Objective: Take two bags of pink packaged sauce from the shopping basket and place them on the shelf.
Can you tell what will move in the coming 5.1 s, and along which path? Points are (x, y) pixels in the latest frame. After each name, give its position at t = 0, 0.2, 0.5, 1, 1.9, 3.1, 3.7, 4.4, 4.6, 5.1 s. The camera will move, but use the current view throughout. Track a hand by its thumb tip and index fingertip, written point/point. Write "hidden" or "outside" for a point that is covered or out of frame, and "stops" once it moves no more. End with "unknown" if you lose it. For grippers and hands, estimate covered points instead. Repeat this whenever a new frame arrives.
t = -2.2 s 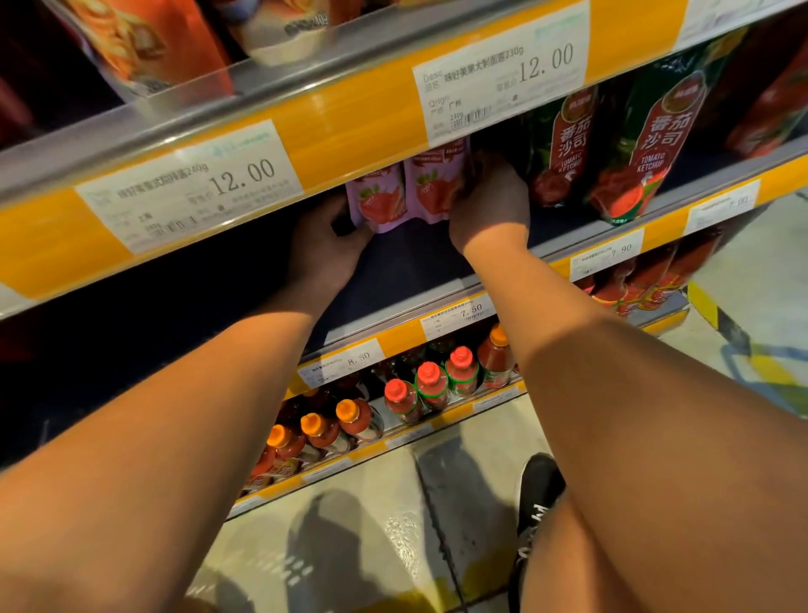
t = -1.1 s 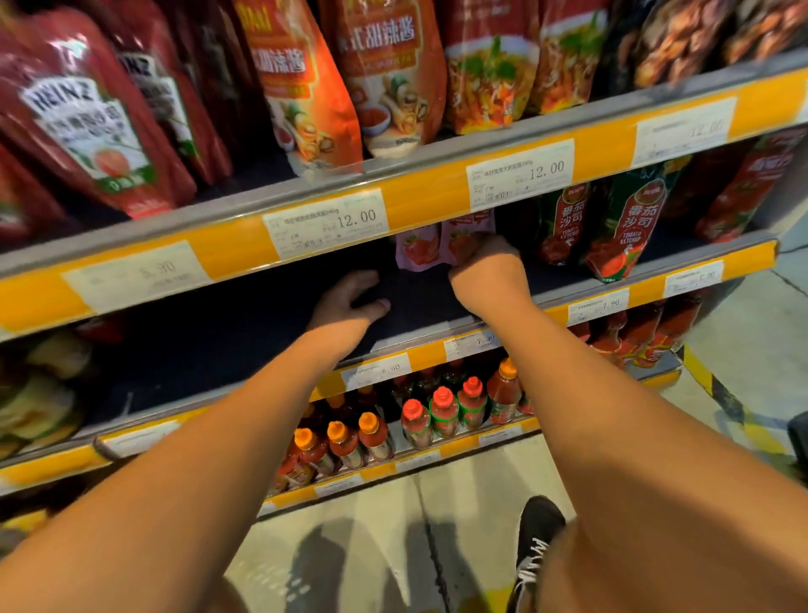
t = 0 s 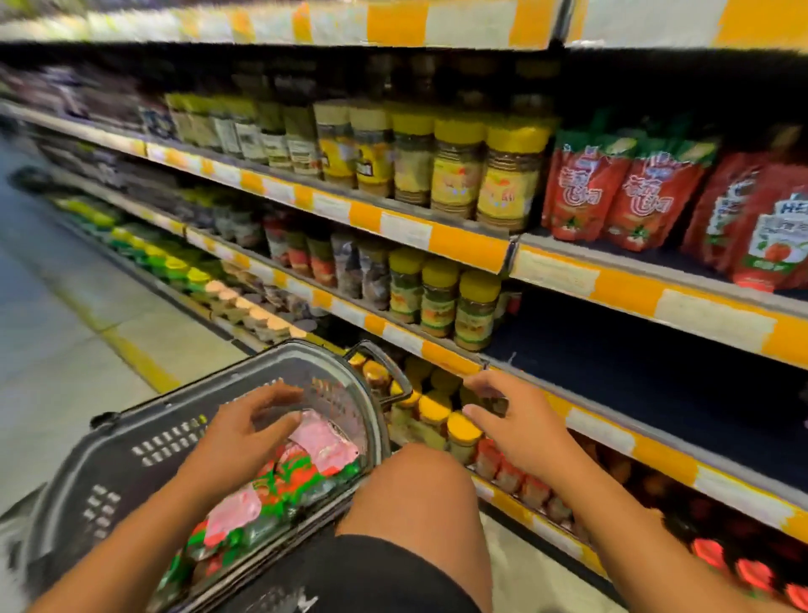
pink sauce pouch: (234, 512) (234, 512) (234, 512) (226, 483) (270, 424) (350, 377) (355, 380) (433, 381) (470, 385) (656, 437)
pink sauce pouch: (324, 441) (324, 441) (324, 441) (324, 441) hidden (317, 443) (277, 425) (309, 382) (339, 372) (476, 369)
left hand: (302, 417)/(306, 399) (247, 439)/(254, 421) (218, 485)/(230, 460) (258, 527)/(238, 481) (260, 403)/(268, 383) (340, 465)/(338, 451) (247, 397)/(256, 405) (267, 366)/(272, 367) (304, 352)/(312, 354) (450, 341)/(464, 345)
right hand: (464, 407)/(461, 382) (376, 413)/(370, 385) (281, 448)/(275, 420) (308, 459)/(307, 439) (281, 468)/(285, 449) (338, 404)/(342, 394) (338, 406)/(344, 394) (425, 392)/(423, 383) (460, 388)/(457, 382) (645, 434)/(631, 431)

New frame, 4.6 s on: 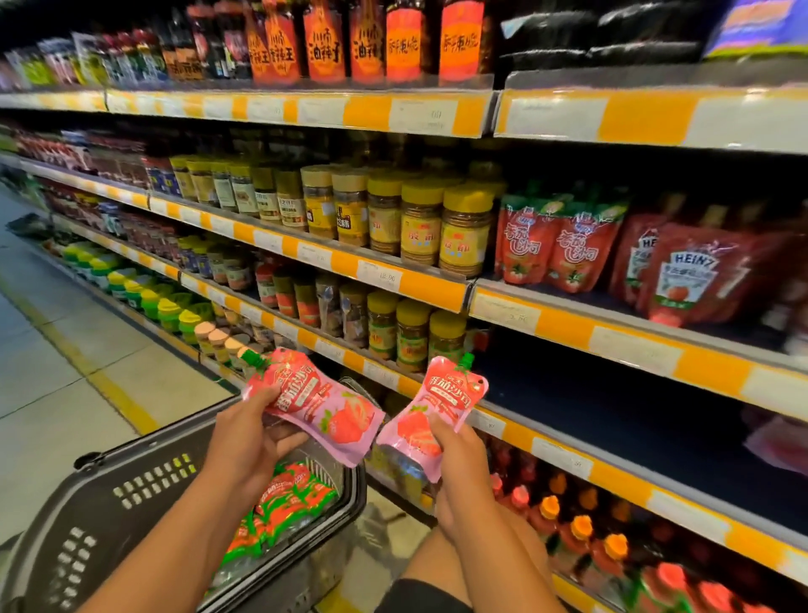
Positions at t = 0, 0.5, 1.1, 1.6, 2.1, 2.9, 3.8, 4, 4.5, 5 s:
pink sauce pouch: (434, 415) (576, 451) (775, 491) outside outside outside outside outside outside outside
pink sauce pouch: (317, 406) (448, 402) (651, 477) (736, 453) (783, 463) (771, 452) (798, 454) stops
left hand: (284, 386)/(291, 388) (412, 373)/(426, 378) (626, 433)/(623, 443) (709, 411)/(722, 414) (791, 434)/(783, 422) (764, 483)/(775, 457) (802, 479)/(794, 453) (804, 482)/(797, 455) (791, 487)/(790, 462) (792, 494)/(788, 466)
right hand: (427, 418)/(426, 413) (590, 456)/(581, 454) outside outside outside outside outside outside outside outside

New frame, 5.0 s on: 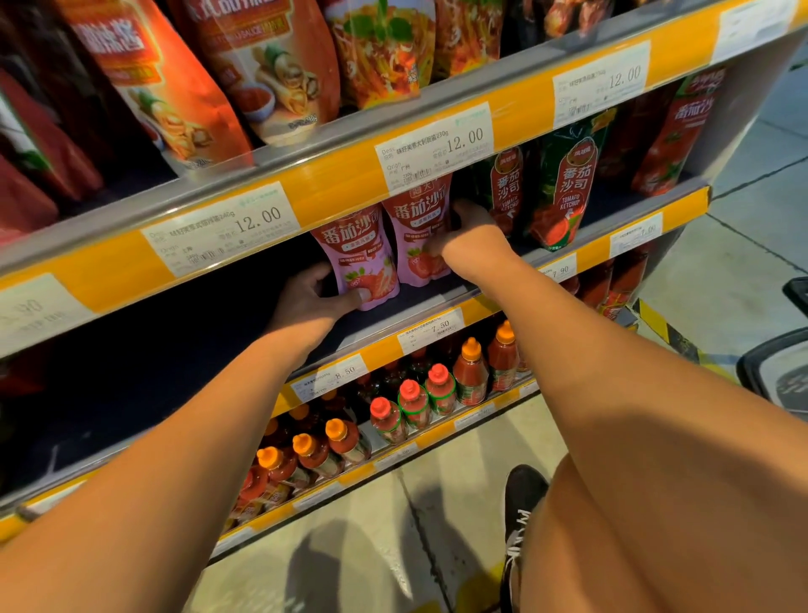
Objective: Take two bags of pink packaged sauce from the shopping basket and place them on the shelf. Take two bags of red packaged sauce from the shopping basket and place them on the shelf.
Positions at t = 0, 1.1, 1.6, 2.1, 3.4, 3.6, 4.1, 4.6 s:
left hand: (370, 290)/(358, 266) (7, 566)/outside outside outside outside outside outside outside
right hand: (428, 244)/(436, 212) (285, 384)/(285, 352) outside outside outside outside outside outside

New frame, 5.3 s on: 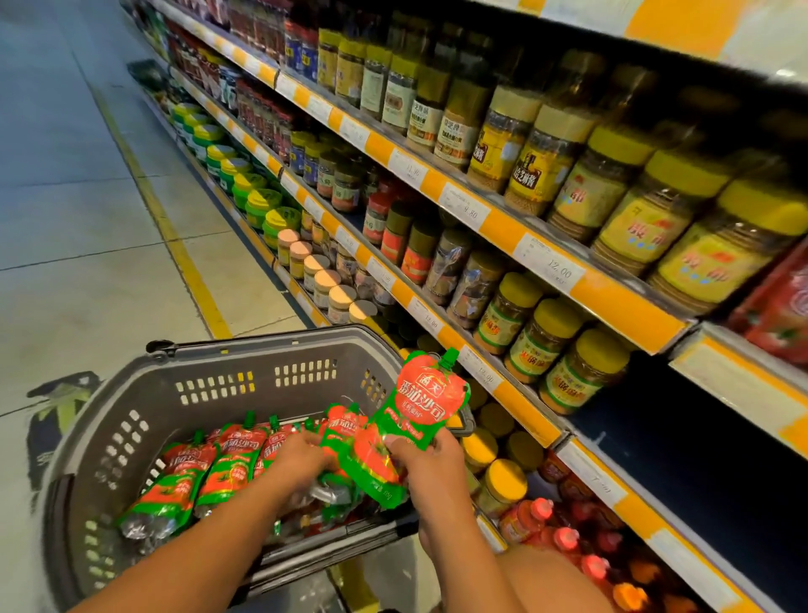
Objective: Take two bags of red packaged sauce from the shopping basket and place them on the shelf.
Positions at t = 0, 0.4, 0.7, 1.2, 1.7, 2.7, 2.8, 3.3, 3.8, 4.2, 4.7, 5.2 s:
red and green sauce pouch: (408, 425) (436, 426) (529, 463) outside outside outside outside outside outside outside outside outside
red and green sauce pouch: (338, 449) (351, 398) (396, 382) (604, 477) (740, 604) outside outside outside outside (804, 540) (799, 534) outside
left hand: (333, 466)/(327, 457) (352, 448)/(354, 405) (394, 411)/(400, 377) (609, 518)/(601, 470) outside/(736, 589) outside/(804, 583) outside/(804, 572) outside outside (790, 558)/(783, 516) (775, 548)/(769, 515) (787, 537)/(776, 503)
right hand: (385, 442)/(397, 425) (425, 425)/(434, 413) (517, 458)/(520, 444) outside outside outside outside outside outside outside outside outside

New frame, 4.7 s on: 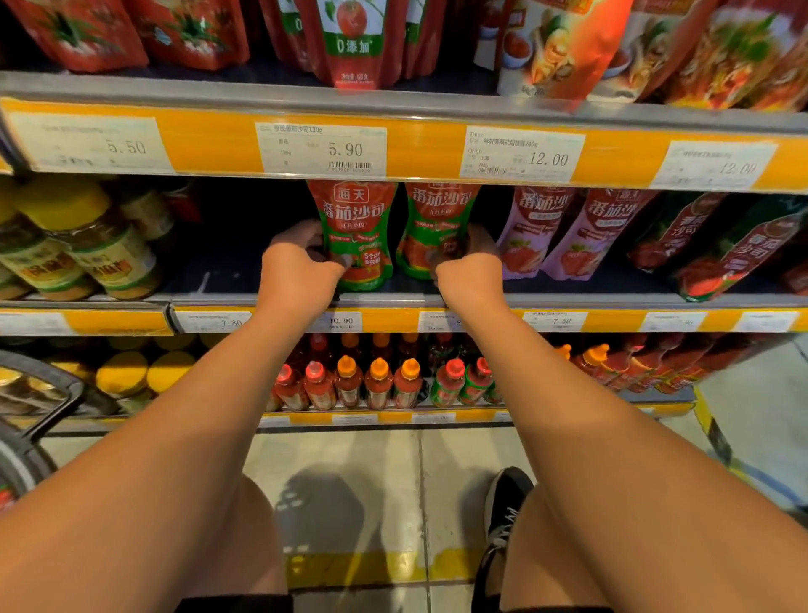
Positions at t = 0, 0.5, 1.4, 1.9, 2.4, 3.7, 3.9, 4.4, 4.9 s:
red and green sauce pouch: (436, 229) (455, 221) (449, 194) (454, 188) (462, 184) (452, 199) stops
red and green sauce pouch: (355, 233) (367, 221) (389, 193) (411, 187) (422, 182) (410, 200) stops
left hand: (350, 258)/(337, 234) (360, 240)/(346, 219) (381, 203)/(372, 179) (401, 198)/(393, 174) (412, 189)/(408, 168) (282, 293)/(285, 251) (197, 338)/(194, 292) outside outside
right hand: (435, 257)/(447, 232) (452, 235)/(469, 218) (450, 198)/(479, 172) (459, 178)/(472, 169) (475, 188)/(487, 173) (347, 304)/(357, 256) (279, 334)/(284, 279) outside outside

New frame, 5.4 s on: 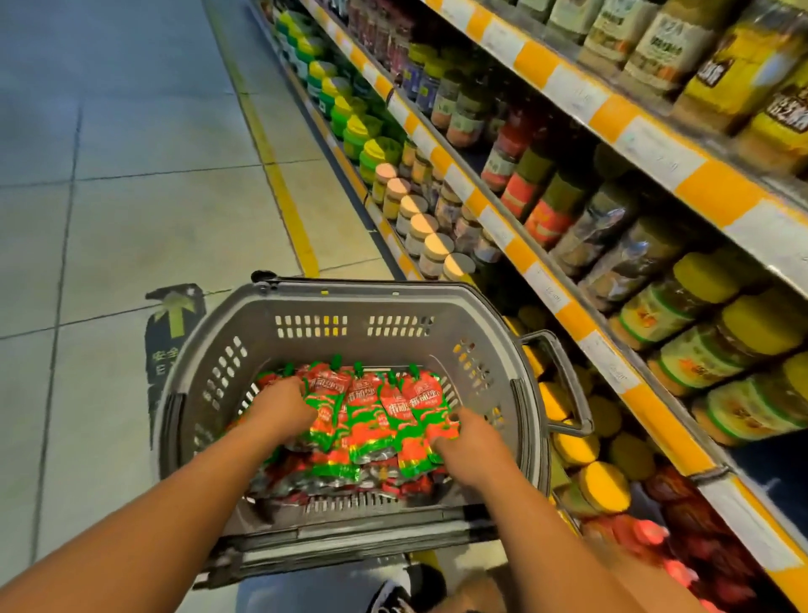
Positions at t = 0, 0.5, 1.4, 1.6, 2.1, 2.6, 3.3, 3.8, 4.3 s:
red and green sauce pouch: (324, 402) (330, 402) (349, 406) (347, 408) (350, 398) (390, 377) outside hidden outside
red and green sauce pouch: (431, 407) (430, 405) (426, 429) (427, 430) (434, 406) (495, 372) outside outside outside
left hand: (308, 416)/(301, 407) (326, 420)/(319, 387) (355, 427)/(331, 376) (353, 430)/(330, 391) (361, 422)/(342, 392) (385, 384)/(378, 360) (656, 503)/(638, 413) outside outside
right hand: (431, 435)/(450, 414) (430, 436)/(443, 434) (413, 452)/(445, 427) (406, 454)/(440, 437) (429, 424)/(439, 419) (478, 424)/(495, 395) (745, 602)/(777, 538) outside outside

